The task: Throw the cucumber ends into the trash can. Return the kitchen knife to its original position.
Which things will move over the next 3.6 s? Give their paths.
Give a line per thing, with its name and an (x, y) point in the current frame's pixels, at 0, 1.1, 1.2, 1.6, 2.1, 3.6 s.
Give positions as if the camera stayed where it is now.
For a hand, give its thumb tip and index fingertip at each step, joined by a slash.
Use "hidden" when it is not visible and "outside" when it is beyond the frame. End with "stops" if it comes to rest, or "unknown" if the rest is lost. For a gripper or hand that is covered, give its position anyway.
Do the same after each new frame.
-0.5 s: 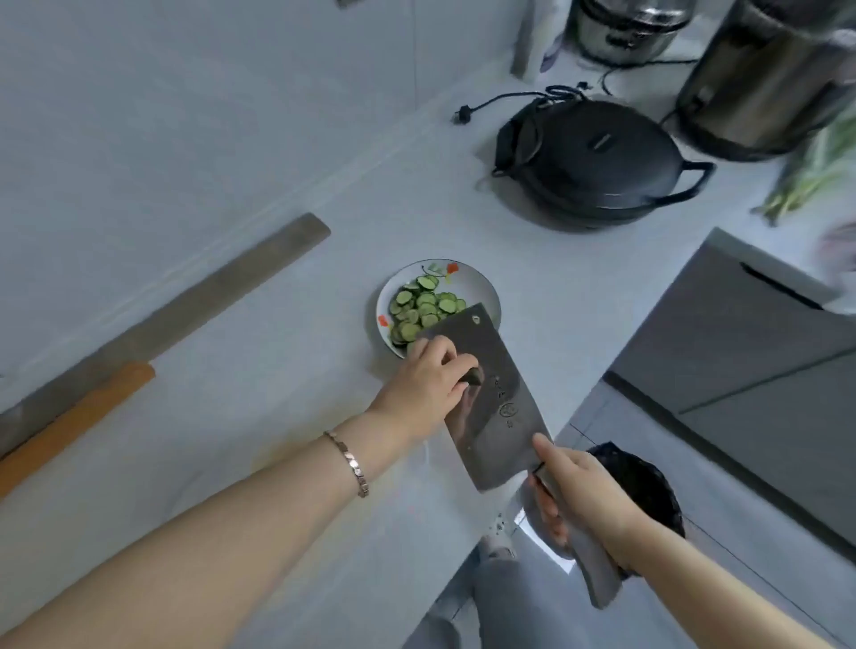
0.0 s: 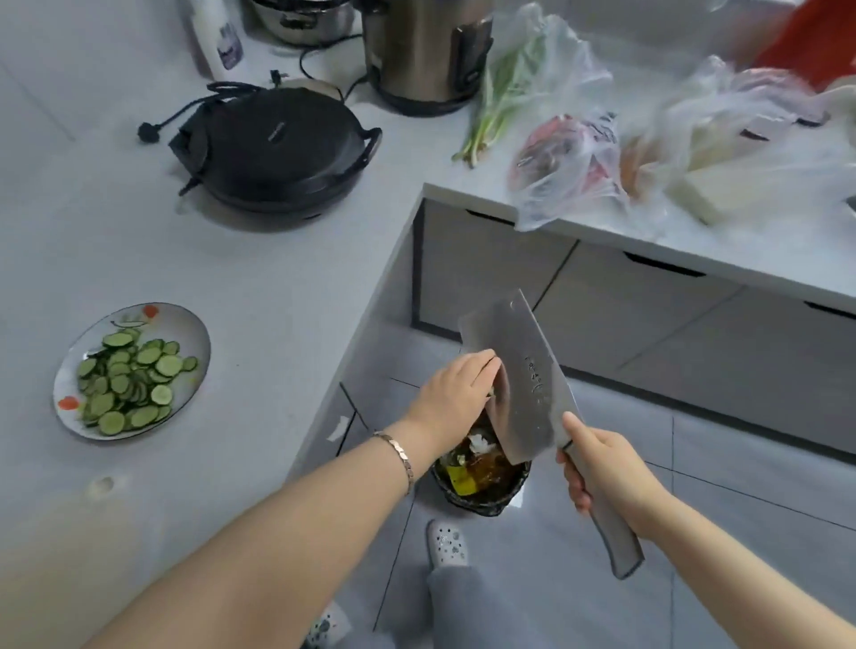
steel cleaver: (535, 408) (619, 382) (614, 381) (559, 344) (200, 353) outside
left hand: (480, 408)/(490, 364) (525, 391)/(542, 388) (524, 419)/(537, 400) (478, 371)/(478, 363) (70, 431)/(73, 454) outside
right hand: (561, 415)/(561, 465) (640, 388)/(647, 426) (637, 386)/(644, 424) (578, 355)/(617, 386) (247, 364)/(282, 342) outside

